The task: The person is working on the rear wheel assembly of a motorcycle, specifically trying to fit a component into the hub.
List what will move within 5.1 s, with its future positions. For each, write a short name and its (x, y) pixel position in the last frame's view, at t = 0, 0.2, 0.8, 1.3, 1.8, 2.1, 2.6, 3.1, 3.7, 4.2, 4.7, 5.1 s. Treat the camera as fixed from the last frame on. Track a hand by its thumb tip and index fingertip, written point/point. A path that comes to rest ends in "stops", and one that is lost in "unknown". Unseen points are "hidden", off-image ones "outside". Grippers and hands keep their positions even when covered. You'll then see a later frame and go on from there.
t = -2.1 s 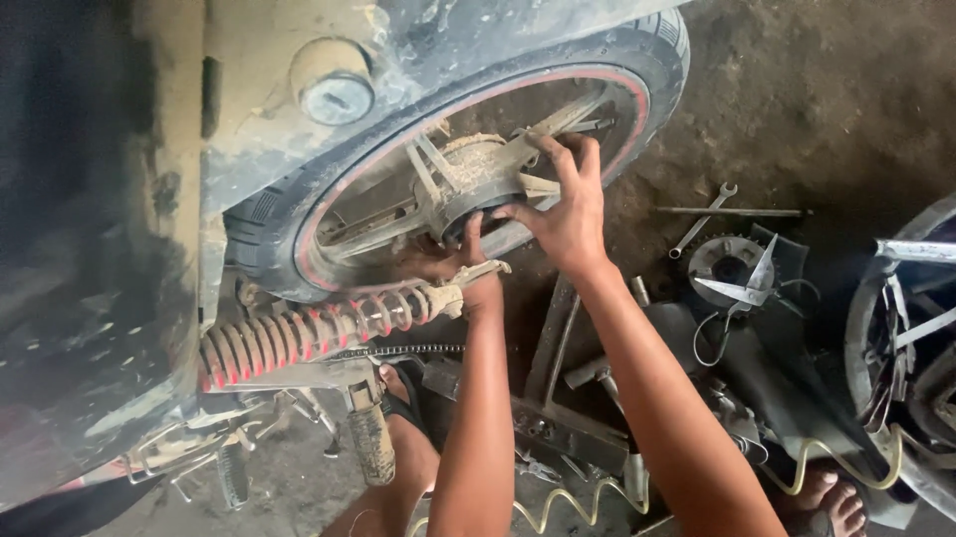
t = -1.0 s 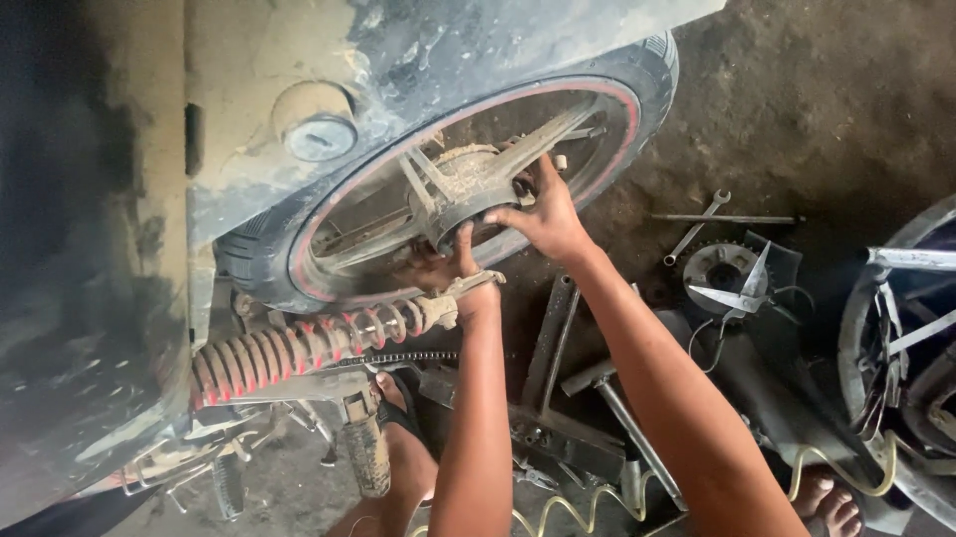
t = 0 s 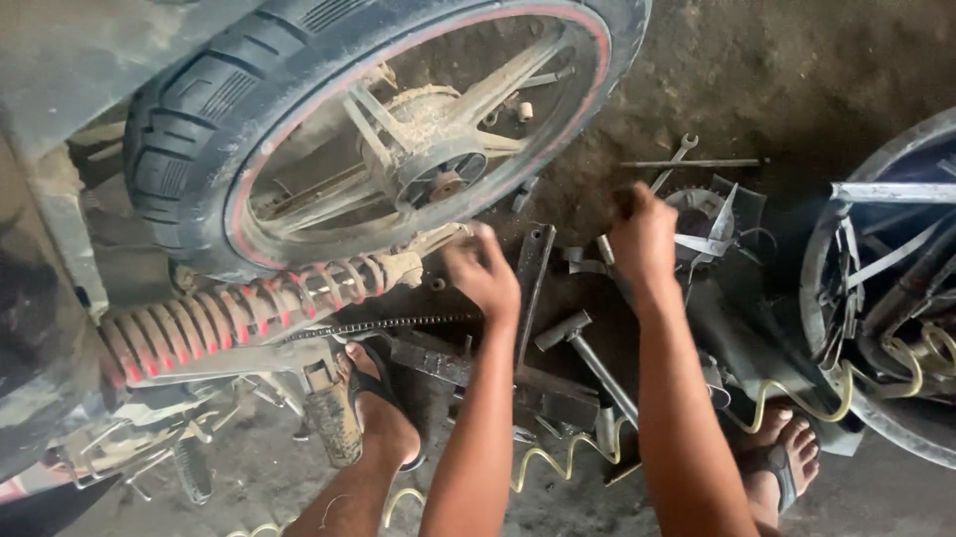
black rubber damper block: (627, 200) (598, 227) (572, 244) (548, 261) (541, 256) (539, 260) (542, 259) (535, 275) (541, 272) (522, 256) (521, 262) (525, 266)
small grey rubber scrap: (524, 194) (524, 194) (514, 204) (595, 181) (569, 260) (570, 262) (556, 283) (549, 289) (557, 287) (565, 285) (537, 264) (539, 269)
left hand: (486, 228)/(474, 235) (600, 270)/(597, 253) (584, 293)/(579, 262) (566, 260)/(558, 251) (560, 254)/(555, 247) (555, 282)/(551, 249) (565, 297)/(561, 229) (551, 288)/(543, 267) (548, 274)/(540, 261) (520, 254)/(509, 248) (523, 251)/(512, 243) (536, 259)/(525, 254)
right hand: (612, 209)/(622, 204) (596, 223)/(599, 218) (519, 206)/(530, 188) (611, 172)/(609, 167) (563, 265)/(569, 266) (570, 268)/(576, 270) (563, 272)/(570, 271) (551, 295)/(556, 281) (549, 279)/(554, 282) (570, 275)/(584, 228) (541, 270)/(550, 254) (541, 261)/(548, 254)

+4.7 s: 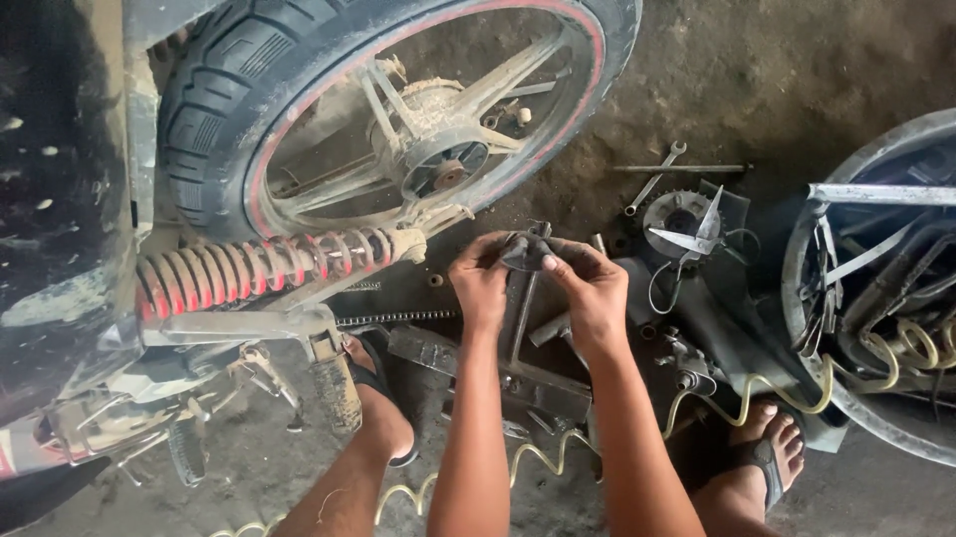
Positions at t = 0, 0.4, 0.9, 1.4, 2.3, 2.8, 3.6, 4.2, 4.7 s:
black rubber damper block: (521, 252) (525, 255) (525, 245) (470, 213) (492, 201) (433, 196) (420, 192) stops
left hand: (522, 242)/(512, 235) (535, 249)/(525, 244) (518, 244)/(516, 243) (466, 219)/(461, 220) (471, 227)/(448, 216) (448, 237)/(437, 219) (428, 216)/(415, 205) (419, 231)/(405, 215) (423, 216)/(397, 206)
right hand: (540, 258)/(549, 243) (541, 248)/(547, 243) (540, 243)/(550, 232) (477, 229)/(485, 212) (483, 209)/(490, 197) (441, 190)/(438, 170) (436, 195)/(424, 177) (444, 189)/(433, 178) (434, 163)/(452, 128)

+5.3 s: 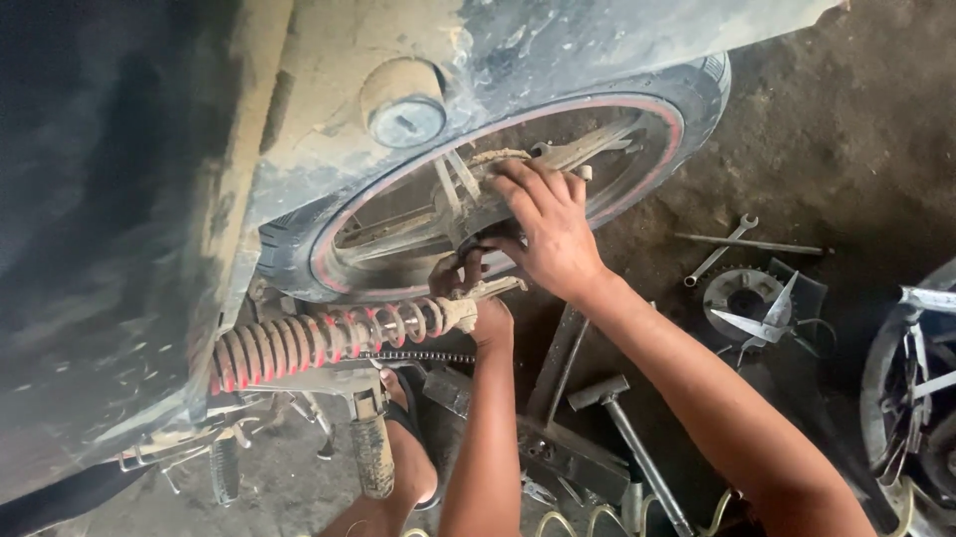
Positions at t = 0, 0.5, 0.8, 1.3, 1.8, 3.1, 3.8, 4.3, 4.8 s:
left hand: (457, 258)/(445, 242) (465, 263)/(442, 244) (484, 267)/(464, 253) (477, 261)/(471, 243) (473, 262)/(451, 253) (474, 262)/(466, 251) (483, 264)/(460, 256) (475, 283)/(443, 275) (610, 398)/(605, 378)
right hand: (480, 240)/(489, 179) (479, 252)/(479, 166) (476, 243)/(480, 170) (481, 238)/(480, 168) (485, 250)/(485, 174) (485, 250)/(487, 174) (479, 258)/(489, 174) (519, 264)/(522, 182) (735, 310)/(774, 304)

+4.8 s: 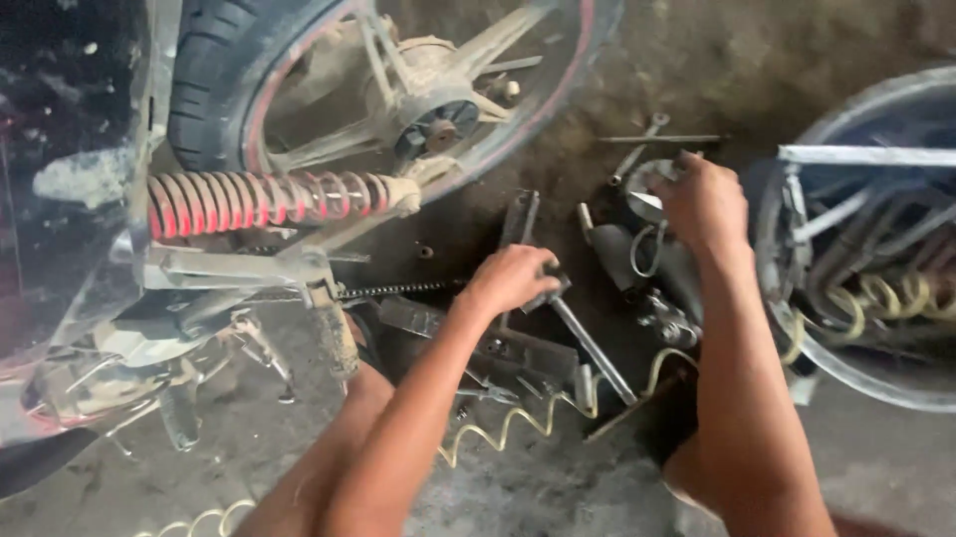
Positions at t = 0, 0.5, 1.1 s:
metal scissors: (657, 209) (658, 229) (596, 333)
left hand: (553, 282)/(547, 268) (459, 499)/(466, 490) (315, 532)/(302, 489)
right hand: (649, 184)/(680, 176) (636, 196)/(709, 165) (616, 295)/(619, 262)

